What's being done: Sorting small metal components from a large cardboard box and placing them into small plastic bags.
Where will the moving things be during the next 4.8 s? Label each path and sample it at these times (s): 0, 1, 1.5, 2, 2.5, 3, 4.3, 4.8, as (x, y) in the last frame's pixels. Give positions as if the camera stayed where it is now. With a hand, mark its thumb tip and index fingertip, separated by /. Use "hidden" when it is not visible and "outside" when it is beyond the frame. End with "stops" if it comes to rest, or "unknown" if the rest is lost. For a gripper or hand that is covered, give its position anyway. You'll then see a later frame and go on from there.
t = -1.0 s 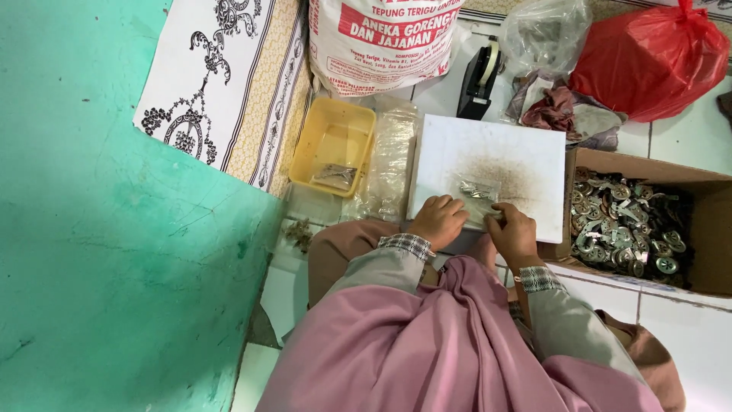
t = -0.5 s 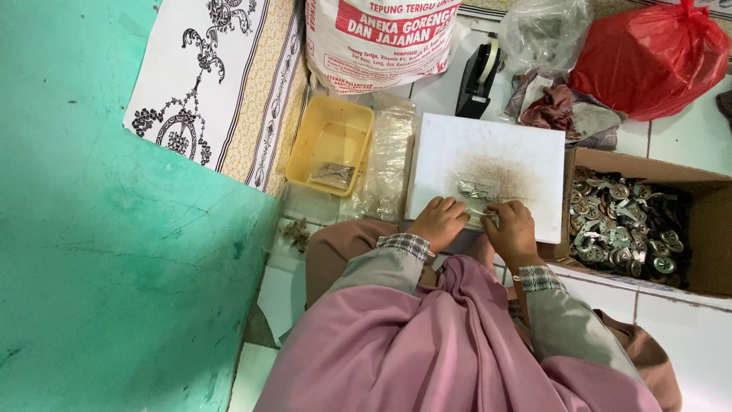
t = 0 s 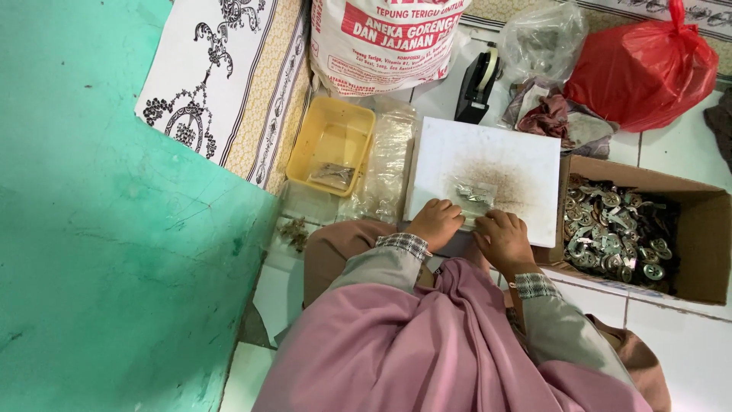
left hand: (460, 223)/(455, 222) (461, 242)/(468, 213) (456, 233)/(470, 213) (454, 230)/(471, 212) (458, 250)/(466, 214) (450, 236)/(464, 210) (458, 243)/(466, 210) (462, 250)/(465, 216)
right hand: (475, 235)/(478, 220) (483, 218)/(489, 206) (455, 248)/(476, 210) (455, 248)/(474, 208) (489, 171)/(490, 166) (477, 93)/(483, 101) (475, 120)/(489, 109) (477, 131)/(488, 122)

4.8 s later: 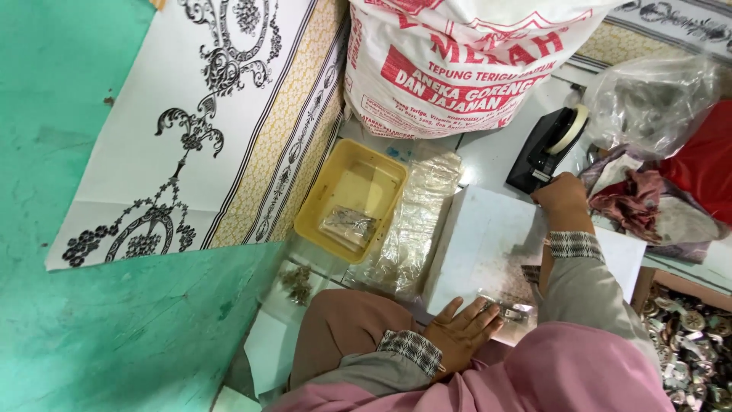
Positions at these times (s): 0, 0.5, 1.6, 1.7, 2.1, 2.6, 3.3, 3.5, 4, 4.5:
strip of clear tape: (548, 180) (570, 218) (515, 313) (517, 313) (519, 311) (514, 311) hidden hidden hidden hidden
left hand: (487, 361)/(500, 320) (475, 339)/(499, 316) (477, 333)/(503, 317) (479, 333)/(503, 317) (480, 335)/(511, 314) (488, 328)/(510, 316) (492, 329)/(514, 320) (490, 327)/(515, 317) (481, 325)/(513, 313) (494, 323)/(506, 303)
right hand: (537, 200)/(553, 189) (570, 223)/(580, 220) (521, 322)/(535, 322) (522, 321)/(535, 320) (519, 317)/(532, 317) (517, 318)/(529, 321) (513, 336)/(517, 316) (514, 339)/(509, 317) (507, 342)/(510, 329) (516, 355)/(521, 333)

